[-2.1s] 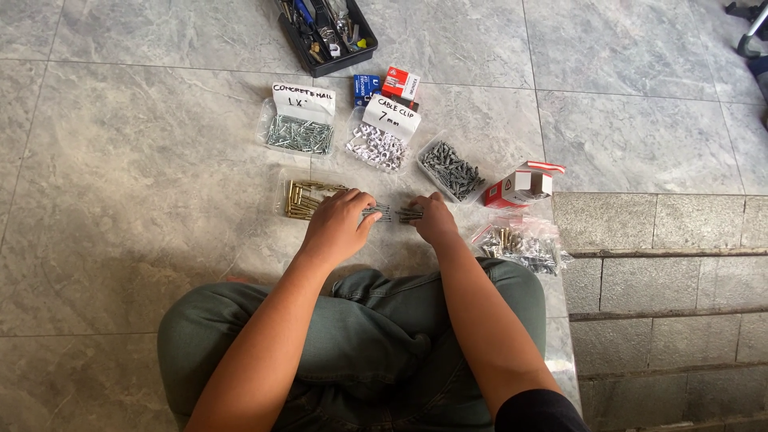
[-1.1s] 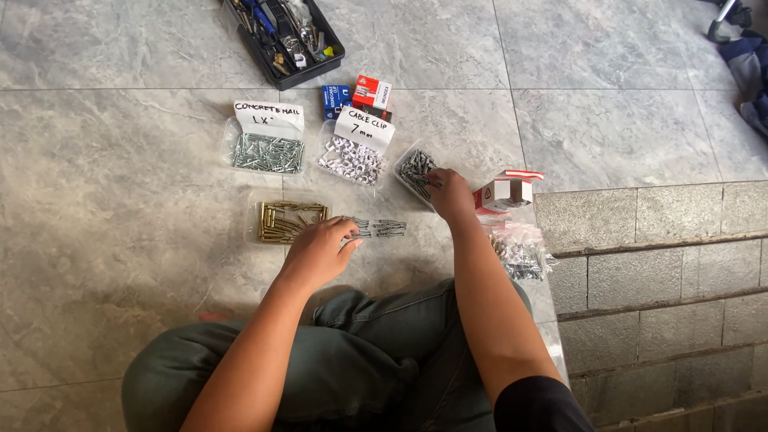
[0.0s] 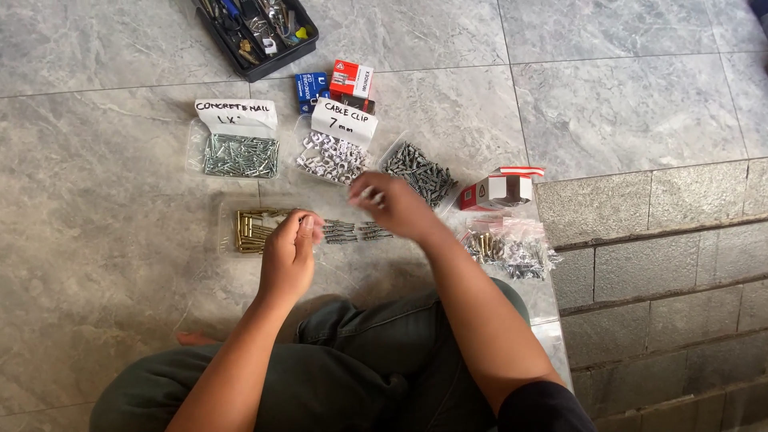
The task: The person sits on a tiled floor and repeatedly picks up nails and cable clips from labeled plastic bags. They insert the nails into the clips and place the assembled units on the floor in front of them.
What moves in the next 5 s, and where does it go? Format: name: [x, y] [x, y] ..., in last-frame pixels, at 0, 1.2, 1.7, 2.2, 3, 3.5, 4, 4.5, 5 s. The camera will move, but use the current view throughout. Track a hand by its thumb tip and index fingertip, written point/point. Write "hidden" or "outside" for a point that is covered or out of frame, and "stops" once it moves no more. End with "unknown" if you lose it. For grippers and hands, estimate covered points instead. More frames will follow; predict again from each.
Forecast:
grey plastic wall plug: [367, 194] hidden hidden hidden [316, 236] [325, 242] [330, 233] [330, 238] [325, 240]
grey plastic wall plug: hidden hidden [411, 170] [399, 164] [392, 197] [366, 230] [349, 227] [347, 234] [346, 234]
left hand: [307, 219]/[321, 226] [334, 243]/[342, 252] [336, 242]/[344, 252] [335, 240]/[343, 244] [329, 233]/[336, 227] [332, 239]/[334, 233] [332, 231]/[336, 225] [334, 235]/[337, 227] [335, 241]/[339, 230]
right hand: [355, 205]/[350, 193] [411, 189]/[411, 186] [410, 168]/[409, 168] [401, 162]/[396, 157] [388, 203]/[392, 194] [363, 231]/[363, 228] [354, 227]/[352, 226] [349, 232]/[348, 235] [350, 232]/[349, 234]

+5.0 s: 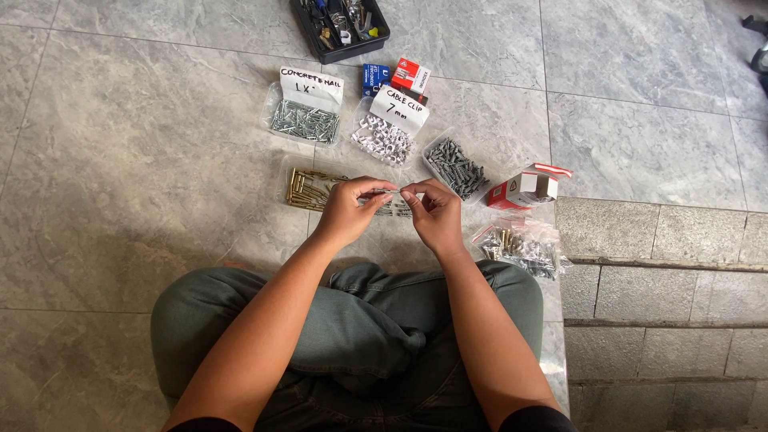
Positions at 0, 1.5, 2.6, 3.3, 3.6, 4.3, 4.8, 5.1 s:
left hand: [391, 194]/[396, 185] [384, 189]/[383, 213] [384, 194]/[388, 190] [385, 193]/[378, 206] stops
right hand: [403, 191]/[402, 193] [401, 190]/[398, 197] [398, 197]/[396, 201] [397, 197]/[393, 209] [402, 198]/[397, 212] [398, 201]/[393, 214] [401, 198]/[396, 209] [400, 199]/[393, 208]

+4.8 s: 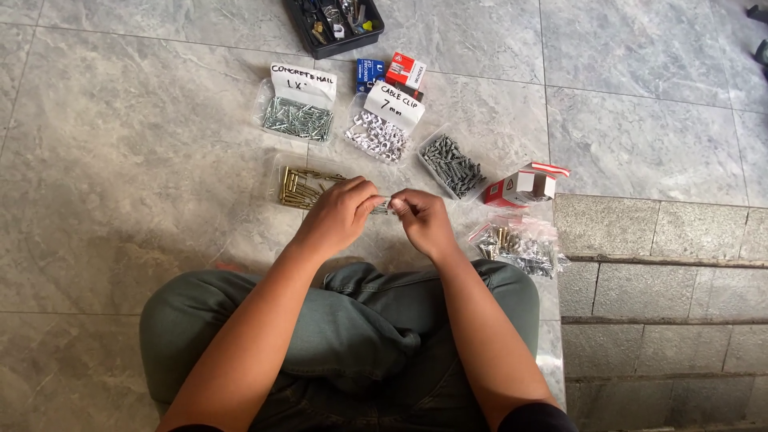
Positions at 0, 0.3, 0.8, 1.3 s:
grey plastic wall plug: [382, 198] [382, 200] [366, 196] [370, 201]
grey plastic wall plug: [392, 202] [391, 203] [407, 211] [407, 214]
left hand: [380, 196]/[370, 206] [375, 197]/[371, 210] [367, 205]/[362, 192] [367, 211]/[363, 196]
right hand: [394, 198]/[389, 209] [393, 199]/[386, 208] [410, 219]/[410, 216] [405, 232]/[419, 194]

